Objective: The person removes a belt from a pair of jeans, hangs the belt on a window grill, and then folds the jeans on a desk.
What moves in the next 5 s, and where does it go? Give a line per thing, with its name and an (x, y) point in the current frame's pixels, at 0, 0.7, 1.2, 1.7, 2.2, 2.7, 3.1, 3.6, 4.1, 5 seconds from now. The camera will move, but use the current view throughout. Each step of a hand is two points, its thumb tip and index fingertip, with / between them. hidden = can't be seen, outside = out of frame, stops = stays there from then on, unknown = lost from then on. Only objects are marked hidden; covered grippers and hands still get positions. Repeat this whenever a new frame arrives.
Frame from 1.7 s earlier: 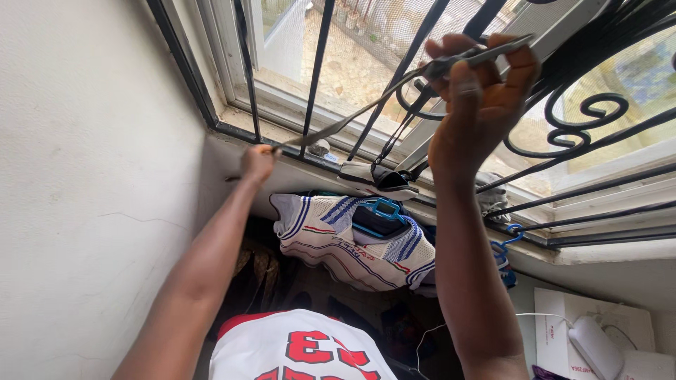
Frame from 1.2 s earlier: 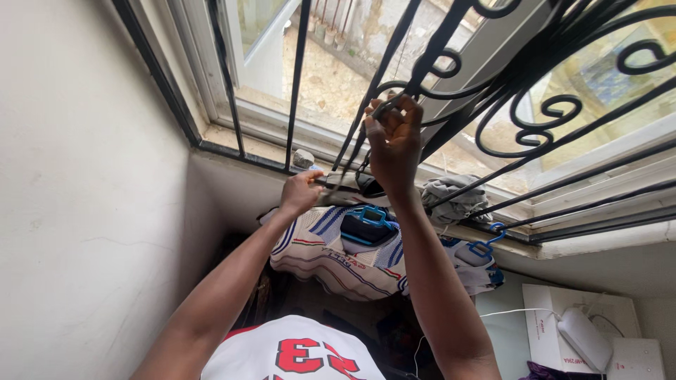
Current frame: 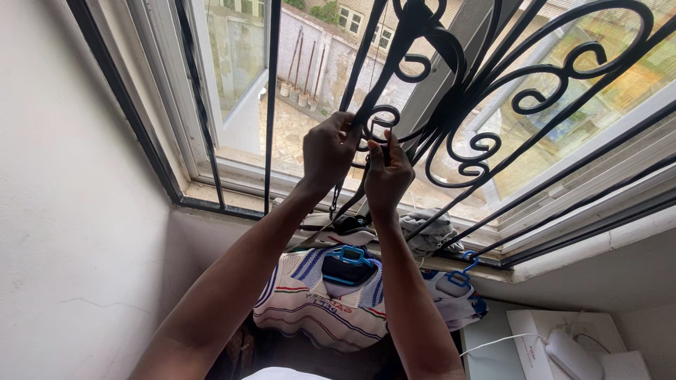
black belt with metal buckle: (349, 205) (346, 205) (334, 205) (337, 192) (345, 209) (324, 199) (336, 185) (345, 182) (343, 180) (343, 166)
left hand: (362, 124)/(358, 119) (339, 135)/(336, 128) (343, 147)/(338, 145) (339, 143)/(333, 139) (331, 142)/(328, 139) (334, 152)/(331, 147) (341, 187)/(334, 185) (344, 192)/(339, 188) (335, 166)/(333, 158) (329, 177)/(330, 155)
right hand: (372, 141)/(388, 129) (355, 154)/(363, 161) (345, 157)/(354, 166) (366, 143)/(378, 142) (356, 159)/(368, 168) (356, 149)/(365, 156) (349, 168)/(351, 166) (357, 169)/(358, 165) (343, 165)/(348, 160) (333, 166)/(339, 170)

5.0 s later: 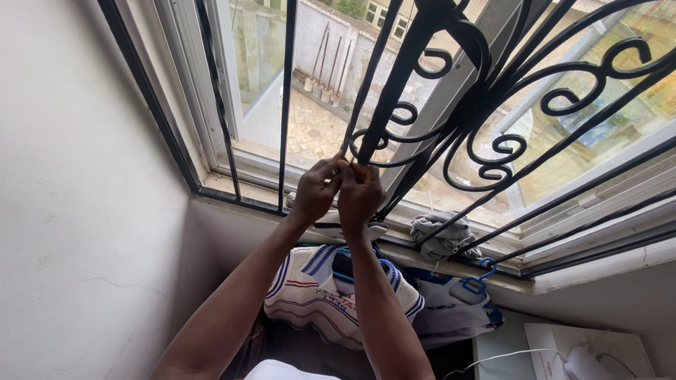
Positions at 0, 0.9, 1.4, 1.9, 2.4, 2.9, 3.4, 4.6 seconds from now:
black belt with metal buckle: (357, 164) (357, 177) (366, 178) (353, 191) (337, 202) (335, 203) (338, 211) (338, 211)
cream striped knit shirt on a blue hanger: (333, 298) (333, 298) (333, 298) (333, 298) (333, 298) (333, 298) (339, 285) (355, 288)
left hand: (341, 174)/(343, 152) (356, 175)/(352, 163) (368, 171)/(359, 173) (353, 204)/(347, 212) (319, 228)/(322, 223) (312, 242)/(300, 247) (313, 258)/(307, 247) (314, 243)/(309, 224)
right hand: (346, 163)/(352, 167) (365, 153)/(376, 165) (367, 181)/(371, 185) (358, 189)/(363, 183) (355, 205)/(365, 197) (340, 245)/(345, 243) (361, 273)/(382, 251) (318, 253)/(328, 247)

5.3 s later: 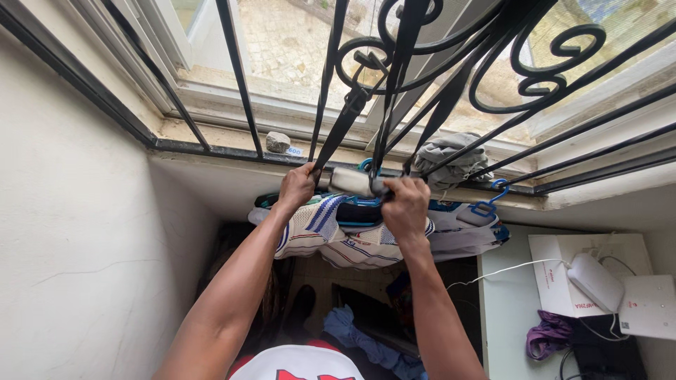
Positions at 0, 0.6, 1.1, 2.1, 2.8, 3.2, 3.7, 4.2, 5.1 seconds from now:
black belt with metal buckle: (335, 137) (350, 139) stops
small black and white shoulder bag: (359, 183) (338, 181) (364, 215) (347, 241) (354, 239) (346, 226) (343, 233) (356, 230) (348, 215)
left hand: (320, 168)/(321, 164) (304, 152)/(303, 155) outside outside outside outside outside outside outside
right hand: (390, 193)/(384, 181) (344, 201)/(360, 175) outside outside outside outside outside outside outside

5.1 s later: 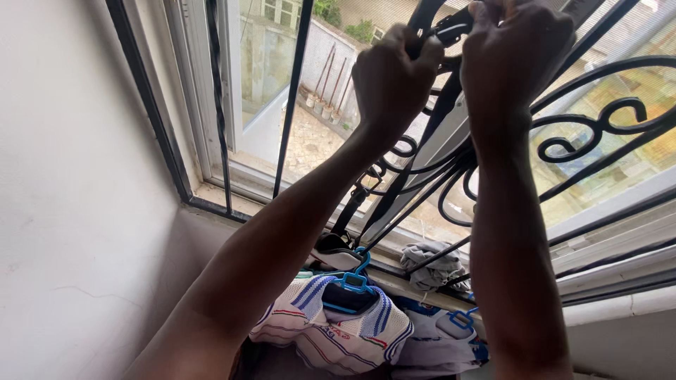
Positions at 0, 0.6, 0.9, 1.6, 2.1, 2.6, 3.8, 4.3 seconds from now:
small black and white shoulder bag: (336, 253) (329, 243) (319, 236) (272, 265) (206, 288) (250, 286) (269, 288) (261, 284)
left hand: (432, 44)/(421, 57) (449, 5)/(440, 1) (404, 86)/(392, 82) (266, 141)/(266, 136) (259, 149)/(254, 147) (330, 199)/(329, 192) (377, 145)/(379, 135) (293, 228)/(301, 221)
right hand: (490, 2)/(490, 22) (500, 6)/(501, 1) (501, 73)/(516, 60) (322, 226)/(320, 211) (346, 190)/(344, 187) (356, 205)/(356, 199) (400, 162)/(397, 157) (316, 236)/(324, 226)

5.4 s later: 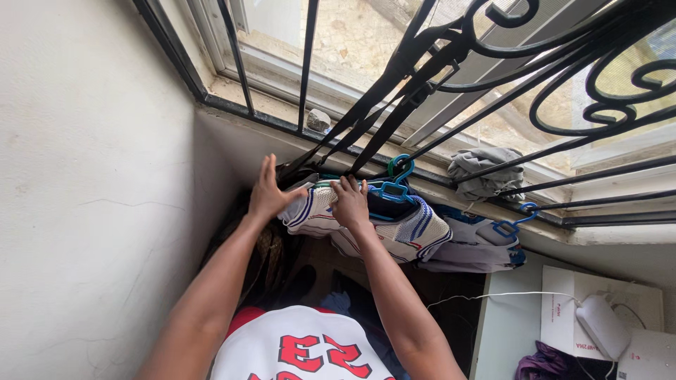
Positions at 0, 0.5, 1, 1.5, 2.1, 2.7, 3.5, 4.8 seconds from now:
small black and white shoulder bag: (290, 185) (283, 162) (287, 164) (282, 161) (271, 184) (268, 191) (266, 175) (288, 168)
left hand: (302, 189)/(269, 154) (279, 179)/(263, 163) (300, 220)/(305, 210) (306, 181)/(307, 181) (285, 202)/(281, 200) (264, 203)/(257, 202) (256, 185)/(250, 186) (259, 261)/(252, 256)
right hand: (332, 203)/(331, 181) (330, 252)/(337, 235) (303, 290)/(311, 277) (302, 279)/(310, 266) (283, 215)/(286, 201) (268, 211)/(272, 212) (266, 199)/(270, 184) (314, 282)/(321, 274)

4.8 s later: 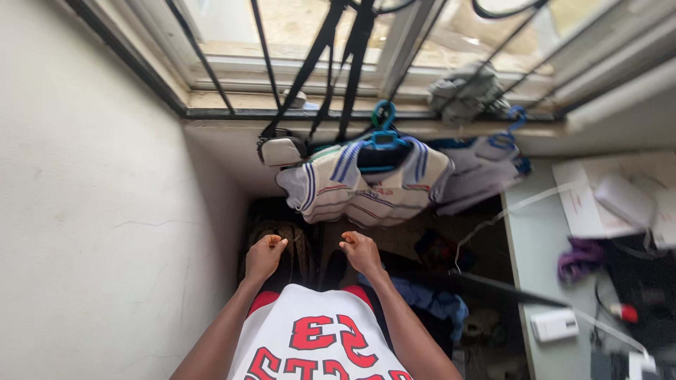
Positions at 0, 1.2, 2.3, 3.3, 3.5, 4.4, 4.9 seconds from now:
left hand: (285, 240)/(278, 240) outside outside outside outside outside outside
right hand: (341, 243)/(345, 235) outside outside outside outside outside outside

